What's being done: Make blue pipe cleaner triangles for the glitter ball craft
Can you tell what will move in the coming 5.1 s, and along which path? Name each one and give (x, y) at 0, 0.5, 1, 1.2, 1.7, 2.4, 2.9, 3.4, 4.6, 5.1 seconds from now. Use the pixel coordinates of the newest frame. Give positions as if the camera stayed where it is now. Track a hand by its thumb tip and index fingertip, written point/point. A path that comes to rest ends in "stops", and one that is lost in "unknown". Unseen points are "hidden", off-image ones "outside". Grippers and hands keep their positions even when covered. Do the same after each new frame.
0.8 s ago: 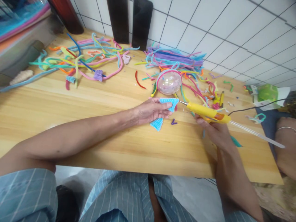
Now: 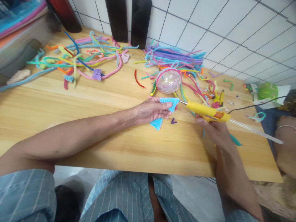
yellow hot glue gun: (208, 112) (208, 113) (208, 114) (209, 114) (209, 114) (209, 114) (204, 116) (201, 117) hidden outside
right hand: (194, 117)/(195, 118) (194, 117)/(195, 118) (194, 117)/(196, 119) (195, 117)/(196, 119) (195, 118)/(196, 120) (194, 118)/(197, 120) (193, 120)/(196, 123) (191, 122)/(197, 124) (235, 120)/(236, 117) unknown

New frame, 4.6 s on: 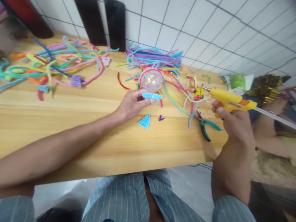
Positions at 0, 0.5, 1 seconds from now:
blue pipe cleaner triangle: (153, 97) (154, 98) (151, 86)
left hand: (159, 102)/(152, 102) (162, 105)/(152, 103) (156, 89)/(147, 93)

